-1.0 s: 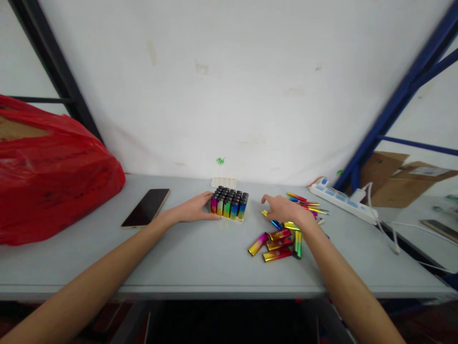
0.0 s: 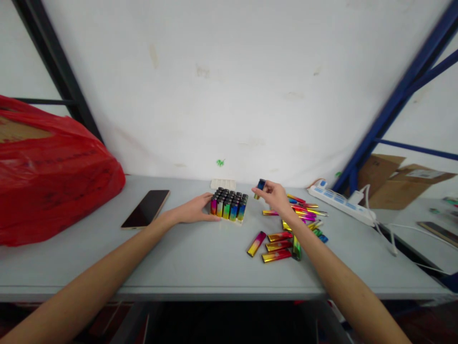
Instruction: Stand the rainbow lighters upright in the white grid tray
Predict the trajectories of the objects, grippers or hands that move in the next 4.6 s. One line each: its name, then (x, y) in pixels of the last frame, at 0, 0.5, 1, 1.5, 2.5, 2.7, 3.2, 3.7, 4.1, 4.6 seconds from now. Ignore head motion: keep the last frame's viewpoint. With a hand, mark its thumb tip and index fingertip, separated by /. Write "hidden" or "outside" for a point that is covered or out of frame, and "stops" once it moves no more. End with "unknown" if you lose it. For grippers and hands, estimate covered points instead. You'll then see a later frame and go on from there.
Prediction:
white grid tray full of lighters: (229, 204) (229, 204) (229, 204) (229, 204) (229, 204) (229, 204) (229, 204) (229, 204) (241, 198) (254, 187)
blue-gold lighter: (259, 189) (260, 190) (260, 193) (260, 193) (241, 212) (240, 213) (241, 213) (241, 213) (253, 204) (265, 190)
magenta-gold lighter: hidden hidden hidden hidden hidden hidden hidden (261, 195) (277, 178) (279, 175)
left hand: (221, 220)/(222, 199) (221, 220)/(222, 199) (220, 220)/(222, 199) (220, 220)/(222, 200) (221, 220)/(222, 199) (220, 220)/(222, 200) (220, 220)/(222, 200) (220, 220)/(221, 200) (234, 214)/(233, 197) (248, 199)/(241, 184)
right hand: (252, 187)/(260, 193) (251, 185)/(255, 196) (252, 188)/(258, 200) (252, 190)/(258, 200) (235, 212)/(240, 206) (235, 216)/(240, 211) (262, 197)/(261, 197) (258, 197)/(256, 196) (273, 176)/(270, 176) (276, 174)/(273, 172)

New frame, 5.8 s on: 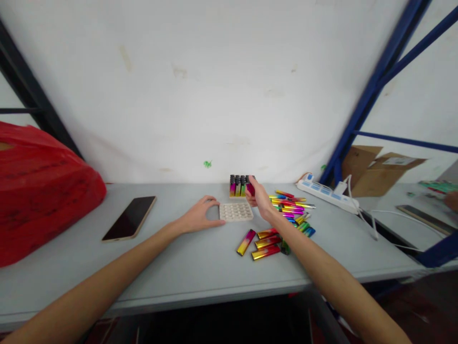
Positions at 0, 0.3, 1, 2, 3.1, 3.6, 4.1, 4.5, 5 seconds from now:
magenta-gold lighter: (250, 189) (248, 192) (228, 198) (225, 199) stops
green-gold lighter: hidden hidden hidden hidden (262, 183) (250, 194) (241, 196) (244, 196) (232, 204)
right hand: (247, 175)/(251, 194) (245, 179)/(249, 196) (228, 198)/(229, 194) (224, 207)/(222, 201) (260, 185)/(260, 183) (245, 181)/(248, 195) (238, 183)/(244, 202) (240, 185)/(244, 201) (226, 198)/(233, 203)

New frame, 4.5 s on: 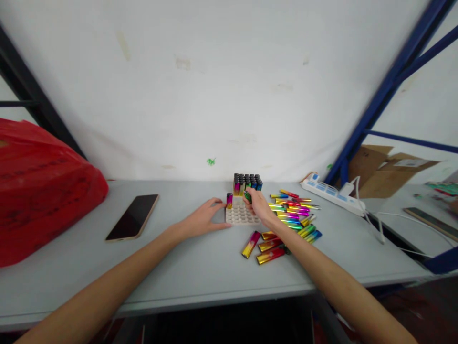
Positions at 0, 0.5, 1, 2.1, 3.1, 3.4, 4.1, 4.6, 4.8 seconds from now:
green-gold lighter: (248, 197) (236, 205) (230, 206) stops
blue-gold lighter: hidden hidden hidden (266, 185) (250, 195) (248, 198) (235, 209) (231, 209) (229, 209)
right hand: (245, 185)/(249, 201) (231, 199)/(237, 204) (228, 203)/(232, 203) (266, 187)/(265, 186) (248, 181)/(253, 202) (245, 183)/(249, 204) (230, 202)/(237, 207) (230, 204)/(233, 208) (230, 207)/(234, 206)

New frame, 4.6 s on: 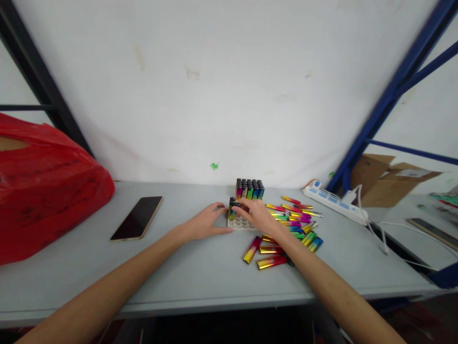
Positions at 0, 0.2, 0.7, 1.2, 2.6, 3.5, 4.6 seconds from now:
red-gold lighter: hidden hidden hidden (283, 200) (254, 200) (241, 215) (232, 215)
right hand: (232, 208)/(235, 212) (233, 211)/(236, 210) (237, 202)/(248, 209) (287, 201)/(285, 199) (251, 188)/(255, 206) (236, 205)/(241, 211) (254, 188)/(259, 200)

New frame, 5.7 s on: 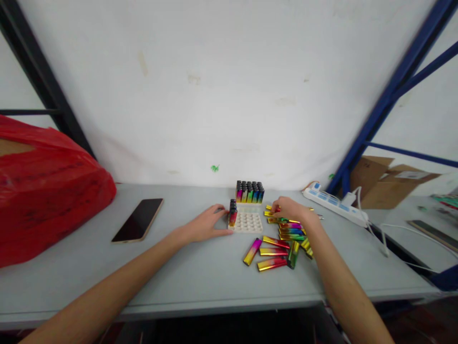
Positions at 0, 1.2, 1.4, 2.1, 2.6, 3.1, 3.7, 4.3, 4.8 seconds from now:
silver-gold lighter: (270, 213) (251, 195) (251, 198) (253, 200) (251, 203) (252, 201) (235, 221) stops
red-gold lighter: hidden hidden hidden hidden hidden hidden (276, 208) (276, 208) (272, 199)
right hand: (276, 215)/(273, 215) (256, 189)/(253, 189) (255, 190)/(251, 191) (250, 190)/(256, 207) (247, 193)/(254, 211) (250, 190)/(245, 205) (235, 215)/(239, 221) (232, 218)/(243, 221) unknown

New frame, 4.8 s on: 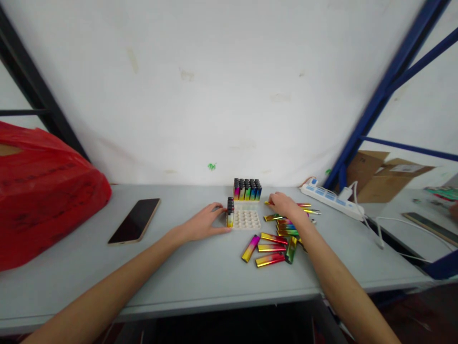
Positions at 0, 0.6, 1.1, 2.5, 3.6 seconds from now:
red-gold lighter: (270, 197) (266, 187) (254, 192) (236, 205) (236, 206)

